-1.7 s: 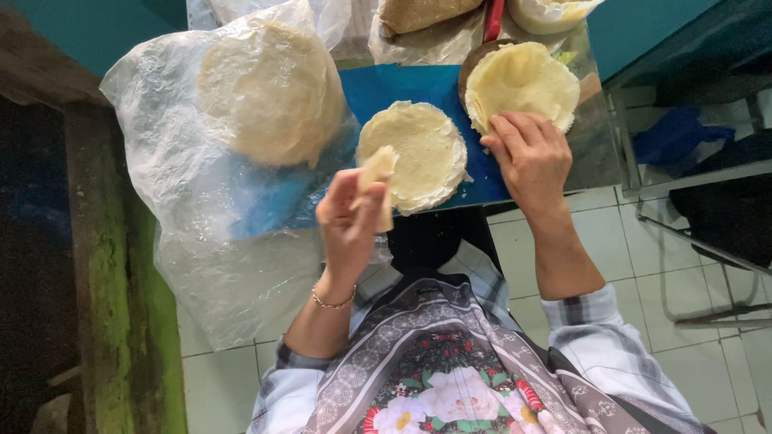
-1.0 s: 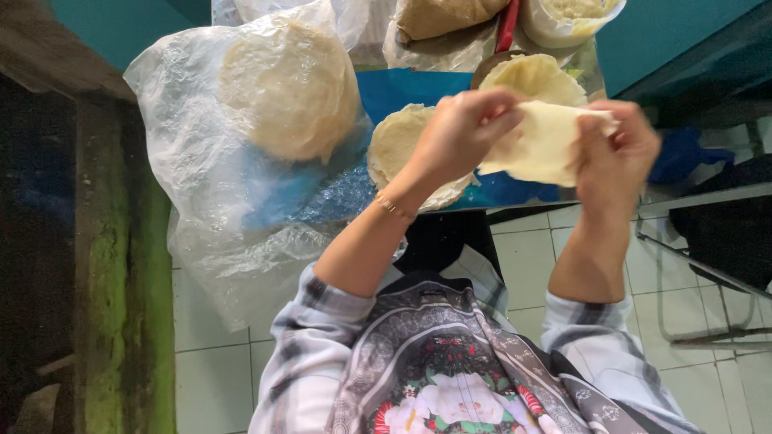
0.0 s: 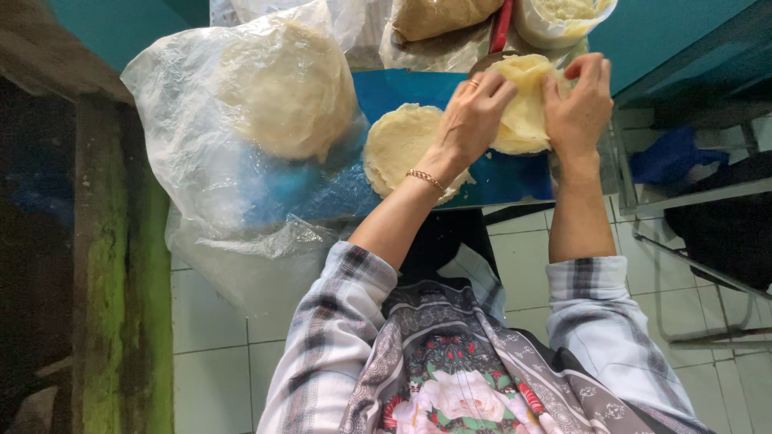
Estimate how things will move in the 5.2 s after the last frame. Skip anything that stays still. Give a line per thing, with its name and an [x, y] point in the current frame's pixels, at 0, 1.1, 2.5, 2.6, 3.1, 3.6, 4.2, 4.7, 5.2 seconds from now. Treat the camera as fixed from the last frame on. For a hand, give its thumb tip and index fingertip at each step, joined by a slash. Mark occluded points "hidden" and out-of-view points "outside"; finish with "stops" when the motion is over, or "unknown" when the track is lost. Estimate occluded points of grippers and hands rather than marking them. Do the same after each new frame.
thin round pastry wrapper: [405, 145] [405, 145] [428, 135] [430, 134] [458, 109] [535, 102] [525, 99] [599, 63] [520, 102]
left hand: [499, 102]/[508, 90] [512, 142]/[501, 78] [402, 168]/[392, 122] [399, 156]/[387, 119] [393, 149]/[383, 112] [512, 109]/[479, 51] [496, 86]/[489, 51] [476, 76]/[479, 60] [478, 88]/[481, 83]
right hand: [549, 81]/[568, 73] [522, 115]/[531, 76] [464, 125]/[464, 123] [459, 122]/[462, 119] [462, 95]/[476, 88] [542, 82]/[561, 60] [551, 68]/[558, 70] [617, 18]/[616, 33] [501, 110]/[511, 106]

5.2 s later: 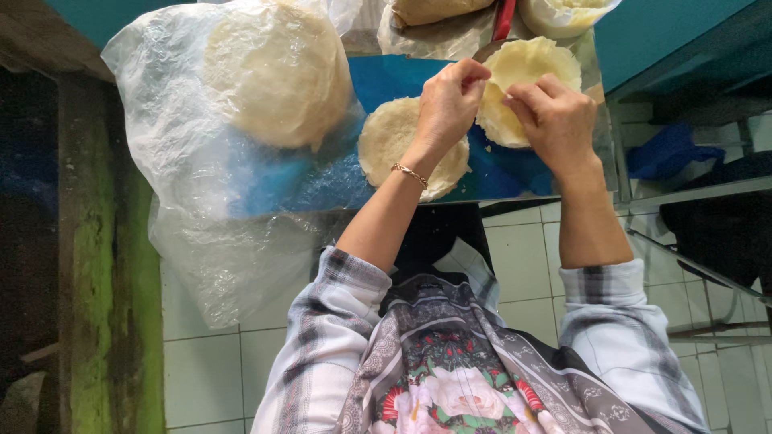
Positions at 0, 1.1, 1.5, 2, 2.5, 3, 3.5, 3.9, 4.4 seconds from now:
thin round pastry wrapper: [521, 94] [536, 90] [527, 93] stops
thin round pastry wrapper: [404, 145] [404, 145] [404, 145] [404, 145] [404, 147] [410, 128] [391, 77] [417, 142] [440, 176]
left hand: [479, 78]/[482, 73] [523, 105]/[522, 66] [482, 113]/[481, 74] [413, 190]/[412, 187] [420, 174]/[415, 175] [395, 105]/[393, 109] [408, 102]/[408, 97] [436, 177]/[429, 170] [421, 156]/[423, 152]
right hand: [502, 101]/[512, 98] [506, 164]/[544, 113] [484, 175]/[494, 160] [445, 187]/[441, 179] [437, 178]/[435, 160] [429, 144]/[445, 108] [445, 144]/[436, 134] [461, 146]/[457, 149] [472, 158]/[476, 153]

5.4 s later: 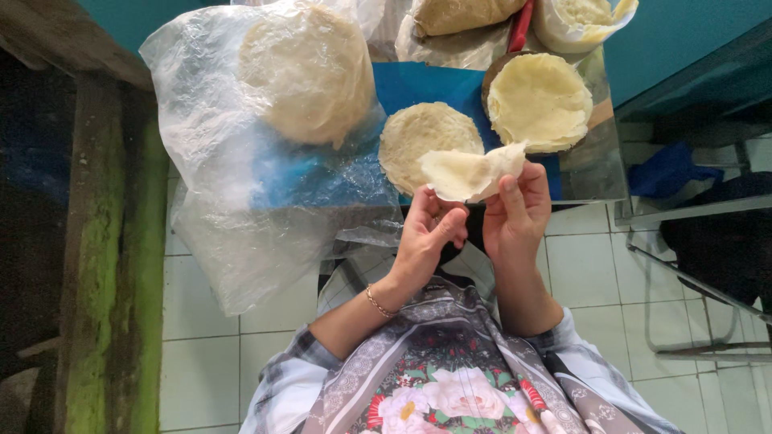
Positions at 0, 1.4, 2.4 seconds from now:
thin round pastry wrapper: [470, 172] [462, 233] [486, 228]
left hand: [459, 214]/[453, 198] [449, 209]/[449, 205] [458, 226]/[456, 215]
right hand: [511, 180]/[514, 168] [491, 207]/[488, 202] [529, 196]/[530, 191]

